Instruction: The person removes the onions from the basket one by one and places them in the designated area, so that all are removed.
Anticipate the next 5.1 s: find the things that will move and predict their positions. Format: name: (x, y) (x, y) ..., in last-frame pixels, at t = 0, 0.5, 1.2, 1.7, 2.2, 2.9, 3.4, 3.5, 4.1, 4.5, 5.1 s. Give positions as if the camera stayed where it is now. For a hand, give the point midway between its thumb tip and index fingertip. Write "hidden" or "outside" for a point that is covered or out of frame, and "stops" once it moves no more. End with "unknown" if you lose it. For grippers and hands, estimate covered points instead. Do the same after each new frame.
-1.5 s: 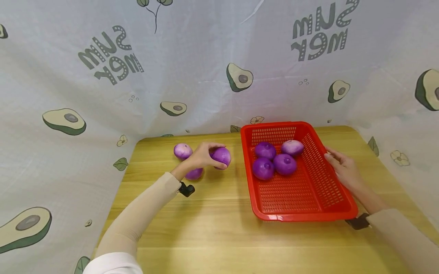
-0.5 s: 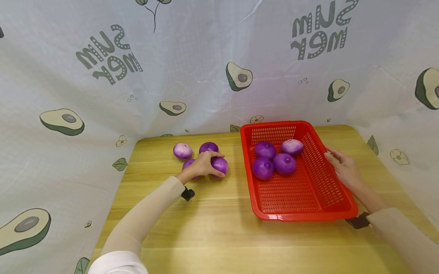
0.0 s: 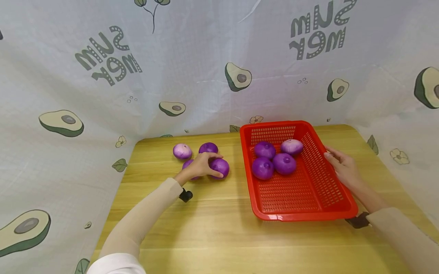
left hand: (231, 167) (230, 165) (238, 143) (268, 143) (282, 154) (285, 164) (280, 166) (279, 167) (279, 171) (280, 173) (284, 170)

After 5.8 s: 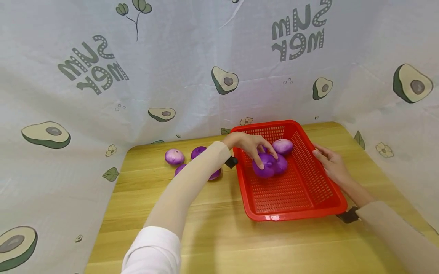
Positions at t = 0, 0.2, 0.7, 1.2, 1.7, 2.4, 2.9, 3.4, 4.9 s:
purple onion: (264, 166) (265, 165) (255, 157) (225, 144) (197, 138) (158, 145) (142, 151) (141, 157) (142, 165)
left hand: (280, 164) (280, 162) (266, 153) (234, 138) (204, 132) (163, 140) (147, 146) (146, 152) (143, 156)

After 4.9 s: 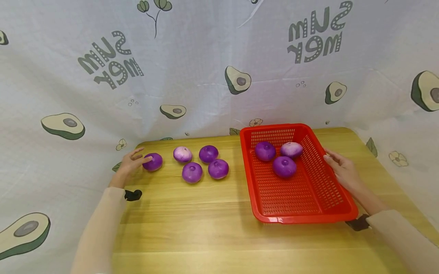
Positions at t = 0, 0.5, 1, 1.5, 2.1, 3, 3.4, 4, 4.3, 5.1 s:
left hand: (153, 152) (158, 137) (182, 125) (216, 120) (249, 124) (291, 138) (296, 143) (299, 156) (302, 160) (302, 165)

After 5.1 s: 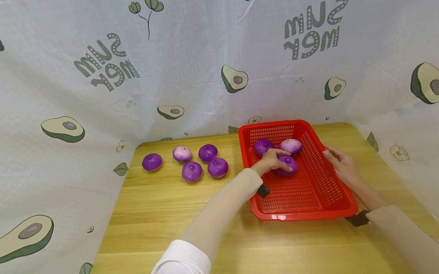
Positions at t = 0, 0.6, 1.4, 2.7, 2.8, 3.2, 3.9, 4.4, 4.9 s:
purple onion: (286, 166) (288, 167) (286, 153) (216, 143) (209, 143) (179, 146) (165, 162) (168, 169) (169, 171)
left hand: (301, 163) (304, 162) (298, 147) (225, 137) (218, 138) (186, 141) (172, 157) (175, 164) (175, 166)

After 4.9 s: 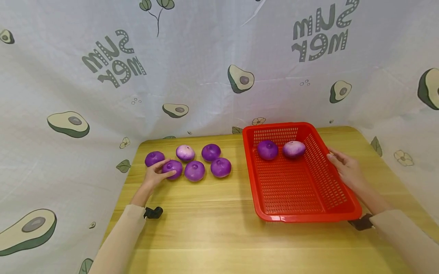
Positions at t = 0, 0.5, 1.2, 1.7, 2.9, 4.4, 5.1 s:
left hand: (178, 166) (176, 166) (178, 148) (200, 133) (273, 131) (283, 140) (282, 146)

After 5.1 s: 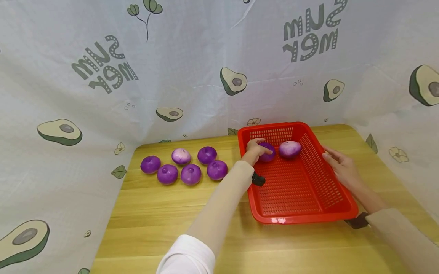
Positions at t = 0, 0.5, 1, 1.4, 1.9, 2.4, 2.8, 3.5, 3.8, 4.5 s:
purple onion: (265, 152) (268, 153) (269, 154) (270, 151) (271, 145) (264, 142) (243, 143) (213, 152) (205, 159) (201, 179)
left hand: (278, 146) (280, 148) (282, 149) (282, 145) (283, 138) (274, 135) (252, 137) (221, 146) (213, 153) (209, 174)

